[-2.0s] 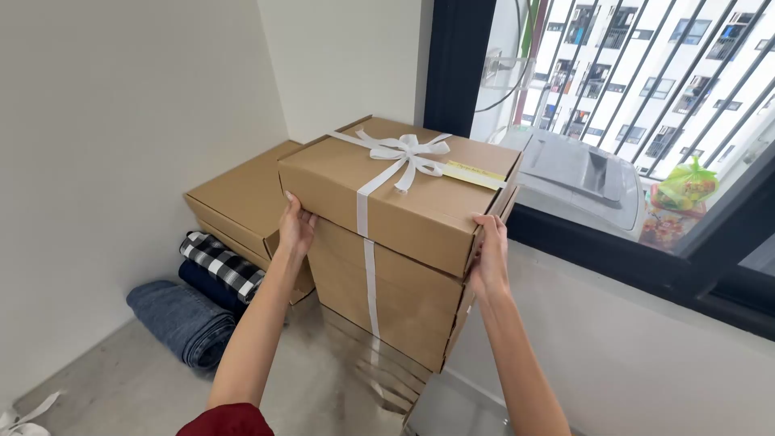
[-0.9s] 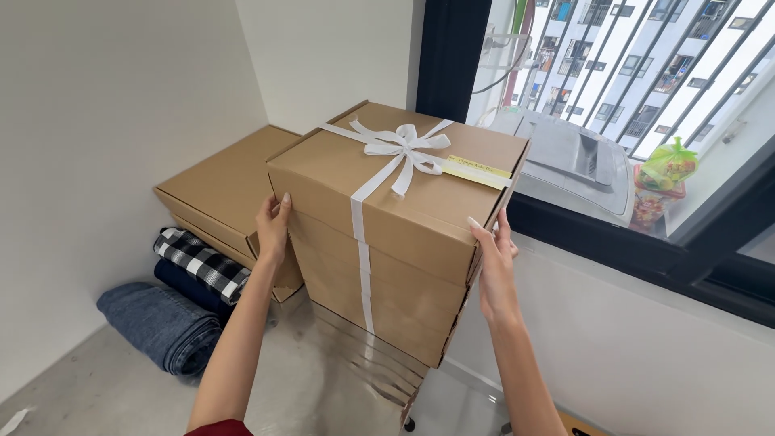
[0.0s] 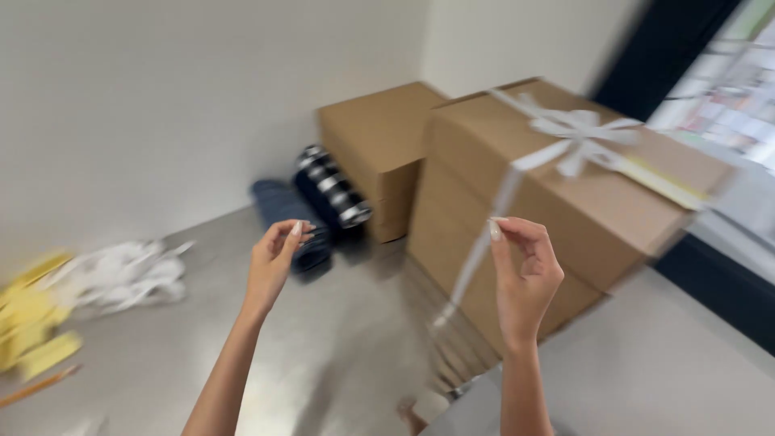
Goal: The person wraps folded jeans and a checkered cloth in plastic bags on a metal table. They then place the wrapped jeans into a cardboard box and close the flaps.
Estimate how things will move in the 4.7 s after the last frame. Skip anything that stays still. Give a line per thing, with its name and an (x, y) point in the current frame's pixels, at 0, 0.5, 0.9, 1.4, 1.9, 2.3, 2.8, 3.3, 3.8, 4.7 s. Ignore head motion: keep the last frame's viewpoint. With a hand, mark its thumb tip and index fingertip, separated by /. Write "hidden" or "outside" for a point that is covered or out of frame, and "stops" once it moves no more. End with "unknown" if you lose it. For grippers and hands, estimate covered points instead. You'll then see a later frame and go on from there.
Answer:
clear plastic bag: hidden outside outside outside outside outside outside (184, 403) (231, 392) (185, 428)
left hand: (300, 226)/(306, 224) (114, 421)/(127, 412) outside outside outside outside outside/(106, 434) (139, 401)/(157, 400) (154, 385)/(171, 376) outside
right hand: (493, 230)/(501, 224) (278, 305)/(274, 312) (145, 363)/(148, 342) (134, 378)/(142, 351) (136, 400)/(143, 380) outside/(136, 431) (141, 426)/(147, 425) (166, 407)/(176, 393) (196, 390)/(207, 366) (267, 342)/(271, 334)

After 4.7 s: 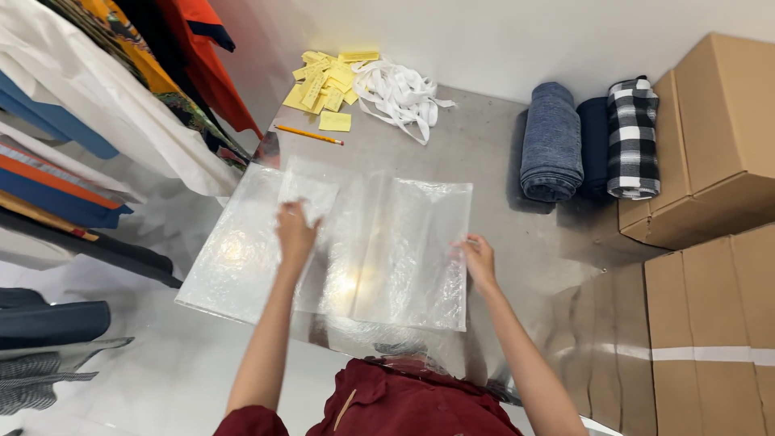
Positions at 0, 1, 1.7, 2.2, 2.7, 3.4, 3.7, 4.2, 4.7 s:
clear plastic bag: (378, 248) (363, 253) (360, 258) (364, 257) (365, 244) (360, 244) (372, 250) (370, 254) (371, 259)
rolled blue jeans: (551, 142) (551, 142) (551, 142) (551, 142) (551, 142) (545, 172) (552, 234) (552, 252) (541, 283)
left hand: (322, 219)/(302, 201) (436, 243)/(435, 250) (416, 238)/(414, 241) (415, 219)/(413, 224) (441, 219)/(434, 219) (434, 220)/(437, 213) (455, 256)/(462, 248) (460, 277)/(458, 266) (468, 287)/(464, 274)
right hand: (459, 240)/(463, 235) (443, 222)/(442, 216) (440, 244)/(447, 223) (474, 236)/(475, 228) (550, 171)/(528, 198) (529, 206)/(541, 232) (531, 271)/(537, 287) (542, 244)/(547, 245) (531, 279)/(531, 276)

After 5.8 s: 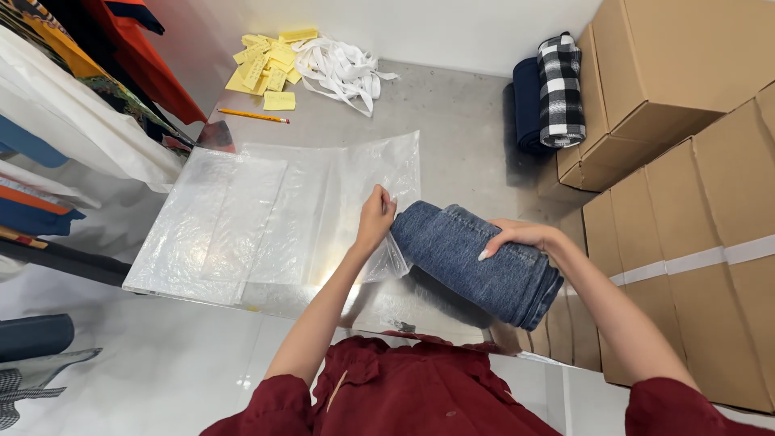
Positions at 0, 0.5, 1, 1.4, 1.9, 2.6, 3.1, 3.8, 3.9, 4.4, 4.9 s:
clear plastic bag: (321, 216) (359, 220) (387, 185) (403, 185) (401, 185) (385, 226) (373, 231) (382, 222) (386, 221) (375, 220) (372, 225)
rolled blue jeans: (477, 262) (443, 240) (449, 210) (456, 211) (437, 211) (398, 259) (387, 255) (389, 248) (390, 249) (378, 216) (372, 216)
left hand: (395, 199)/(388, 202) (436, 219)/(435, 213) (426, 234)/(421, 214) (399, 255)/(395, 245) (395, 254)/(392, 251) (361, 316)/(355, 320) (354, 326)/(351, 328) (345, 283)/(351, 293) (345, 282)/(346, 296) (347, 289)/(346, 299) (340, 266)/(336, 270)
right hand: (474, 261)/(460, 239) (449, 235)/(445, 226) (455, 203)/(453, 208) (467, 201)/(461, 209) (450, 198)/(440, 206) (406, 247)/(407, 253) (391, 238)/(415, 269) (380, 247)/(375, 251) (379, 245)/(374, 248) (367, 205)/(386, 224) (396, 228)/(390, 239)

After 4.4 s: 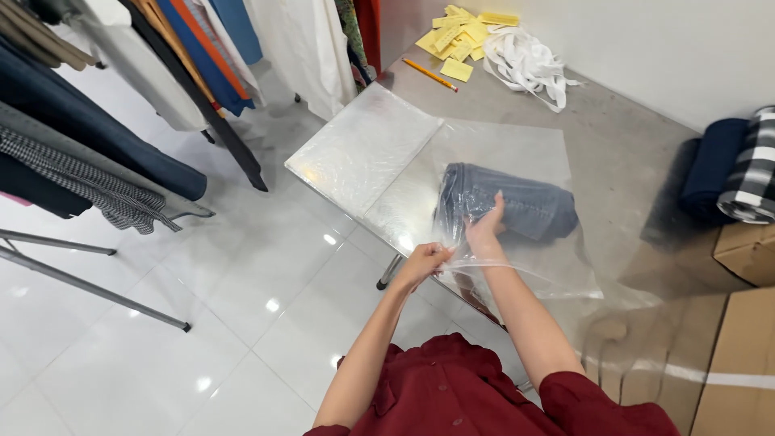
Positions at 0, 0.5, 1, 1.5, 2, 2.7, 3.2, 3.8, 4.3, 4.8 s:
clear plastic bag: (509, 203) (499, 208) (501, 206) (496, 207) (497, 212) (494, 216) (489, 211) (523, 209) (528, 208) (522, 205)
rolled blue jeans: (506, 203) (505, 200) (505, 200) (505, 200) (505, 200) (505, 200) (505, 205) (549, 186) (562, 168) (574, 157)
left hand: (451, 252)/(447, 260) (455, 229)/(444, 234) (499, 241)/(499, 229) (529, 299)/(543, 294) (531, 301)/(534, 295) (497, 265)/(499, 247) (510, 221)/(486, 236) (571, 186)/(549, 214) (573, 179)/(557, 208) (502, 190)/(495, 171)
right hand: (499, 191)/(501, 217) (520, 221)/(504, 230) (586, 300)/(606, 295) (579, 271)/(581, 272) (589, 274)/(588, 278) (582, 286)/(578, 291) (560, 239)/(563, 250) (569, 272)/(573, 270) (564, 275)/(565, 274) (527, 195)/(531, 183)

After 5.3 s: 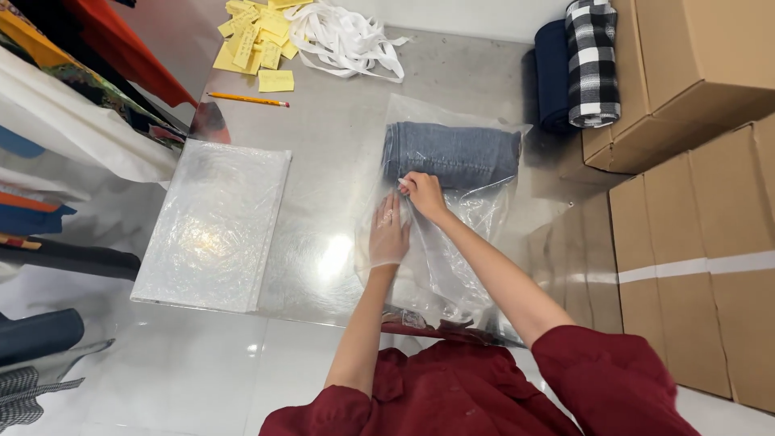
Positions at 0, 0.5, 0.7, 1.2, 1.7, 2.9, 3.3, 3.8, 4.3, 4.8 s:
clear plastic bag: (442, 212) (442, 205) (440, 205) (436, 209) (444, 204) (443, 216) (454, 223) (453, 231) (467, 228) (469, 232)
rolled blue jeans: (452, 154) (452, 154) (452, 154) (452, 154) (461, 140) (503, 200) stops
left hand: (411, 221)/(398, 196) (409, 221)/(396, 199) (418, 205)/(406, 180) (429, 178)/(413, 167) (445, 139)/(446, 150) (435, 252)/(483, 264) (444, 306)/(455, 322) (504, 313)/(503, 331) (408, 285)/(409, 299) (367, 302)/(371, 314)
right hand: (402, 180)/(400, 187) (412, 188)/(410, 180) (418, 246)/(433, 202) (479, 214)/(522, 207) (487, 235)/(481, 230) (486, 301)/(490, 306) (493, 312)/(497, 324) (505, 316)/(514, 334) (540, 318)/(554, 335) (569, 315)/(583, 334)

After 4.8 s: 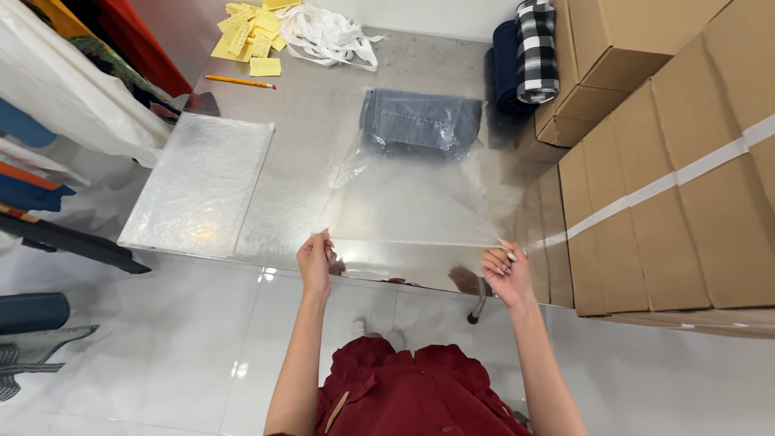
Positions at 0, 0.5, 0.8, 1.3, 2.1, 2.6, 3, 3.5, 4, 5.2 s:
clear plastic bag: (414, 170) (415, 170) (413, 184) (417, 187) (410, 172) (406, 174) (405, 148) (405, 81) (390, 134) (390, 166)
rolled blue jeans: (421, 120) (421, 120) (421, 120) (421, 120) (410, 71) (403, 68) (396, 67) (398, 19) (375, 66) (380, 105)
left hand: (327, 234)/(330, 244) (321, 237)/(325, 246) (334, 198)/(336, 212) (348, 214)/(345, 212) (342, 132)/(348, 142) (347, 132)/(347, 146) (335, 77)/(337, 99) (318, 46)/(325, 58) (307, 150)/(317, 160) (353, 149)/(331, 142)
right hand: (502, 242)/(515, 259) (503, 246)/(515, 263) (490, 222)/(473, 238) (486, 214)/(482, 218) (486, 151)/(484, 156) (478, 151)/(478, 154) (498, 113)/(495, 121) (507, 64)/(498, 73) (479, 149)/(475, 156) (433, 160)/(453, 156)

